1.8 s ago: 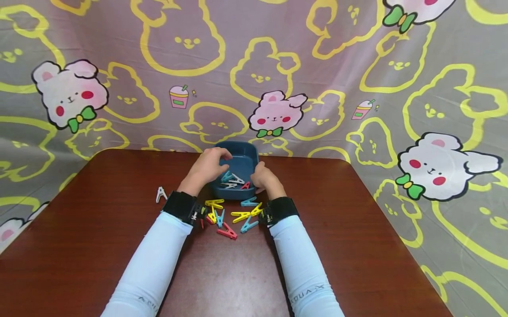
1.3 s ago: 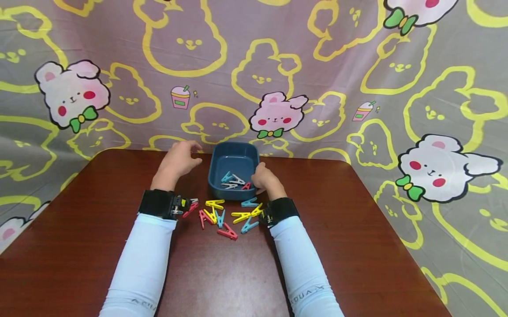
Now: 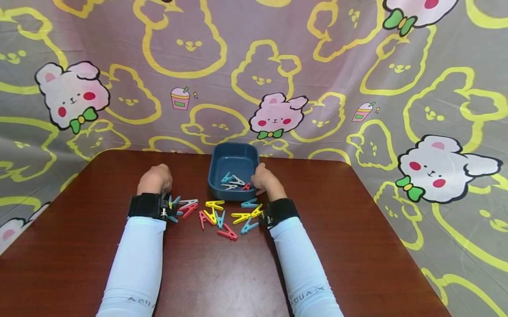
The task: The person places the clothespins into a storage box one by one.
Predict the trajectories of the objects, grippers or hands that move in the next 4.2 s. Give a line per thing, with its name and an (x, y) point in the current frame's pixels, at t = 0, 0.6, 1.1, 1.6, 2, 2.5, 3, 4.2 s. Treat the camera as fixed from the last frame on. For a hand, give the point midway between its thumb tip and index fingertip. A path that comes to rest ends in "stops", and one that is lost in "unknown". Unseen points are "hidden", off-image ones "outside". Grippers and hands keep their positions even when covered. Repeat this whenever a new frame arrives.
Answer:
white clothespin: hidden hidden (172, 179) (209, 157) (226, 166) (225, 171) (224, 175) (223, 183)
left hand: (166, 190) (163, 193) (172, 180) (211, 157) (228, 167) (229, 172) (227, 174) (193, 171)

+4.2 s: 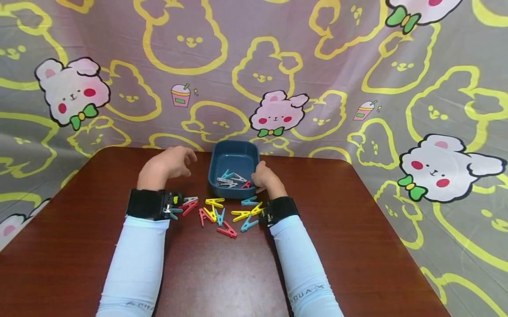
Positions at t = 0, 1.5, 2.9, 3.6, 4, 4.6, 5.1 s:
blue clothespin: hidden (175, 190) (225, 161) (225, 165) (222, 174) stops
left hand: (193, 169) (175, 189) (223, 161) (223, 163) (223, 164) (214, 157) (194, 188)

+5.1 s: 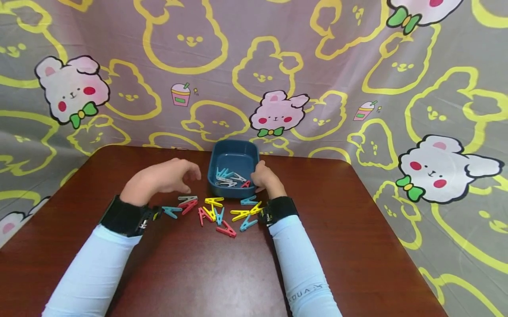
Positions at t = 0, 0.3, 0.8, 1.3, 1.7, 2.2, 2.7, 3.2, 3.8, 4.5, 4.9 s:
blue clothespin: (171, 211) (171, 211) (174, 213) (168, 214) (174, 208) (201, 182) (226, 166) (228, 164) (228, 171) stops
left hand: (194, 187) (173, 208) (170, 217) (168, 216) (176, 211) (199, 186) (224, 166) (226, 163) (228, 166) (220, 161) (189, 179)

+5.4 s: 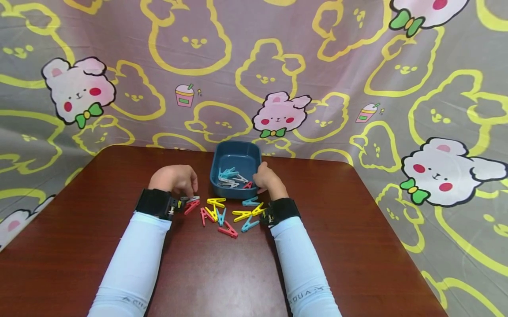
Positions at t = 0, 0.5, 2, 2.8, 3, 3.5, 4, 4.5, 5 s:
white clothespin: (191, 200) (193, 199) (192, 190) (202, 166) (210, 159) (236, 169) (240, 177) stops
left hand: (193, 197) (193, 200) (193, 193) (203, 168) (212, 160) (237, 170) (241, 176) (238, 172) (231, 166)

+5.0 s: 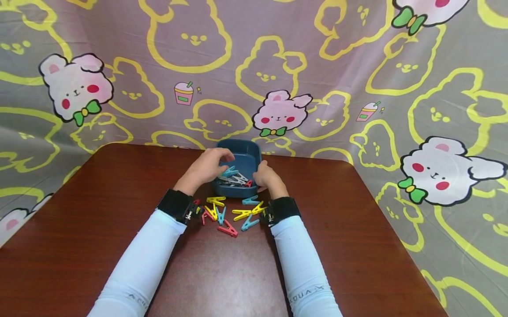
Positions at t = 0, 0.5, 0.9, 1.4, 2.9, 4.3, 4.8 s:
red clothespin: (196, 203) (196, 203) (192, 201) (187, 200) (223, 145) (228, 165) (228, 165)
left hand: (231, 164) (194, 188) (193, 206) (192, 201) (224, 149) (231, 150) (216, 163)

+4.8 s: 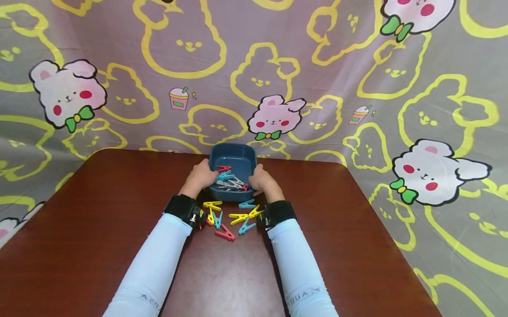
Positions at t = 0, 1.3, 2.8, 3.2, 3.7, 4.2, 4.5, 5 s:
white clothespin: hidden (272, 210) (270, 205) (272, 204) (274, 199) (268, 179) (257, 171) (246, 167)
right hand: (256, 169) (258, 177) (269, 208) (272, 208) (274, 201) (266, 181) (256, 172) (244, 167)

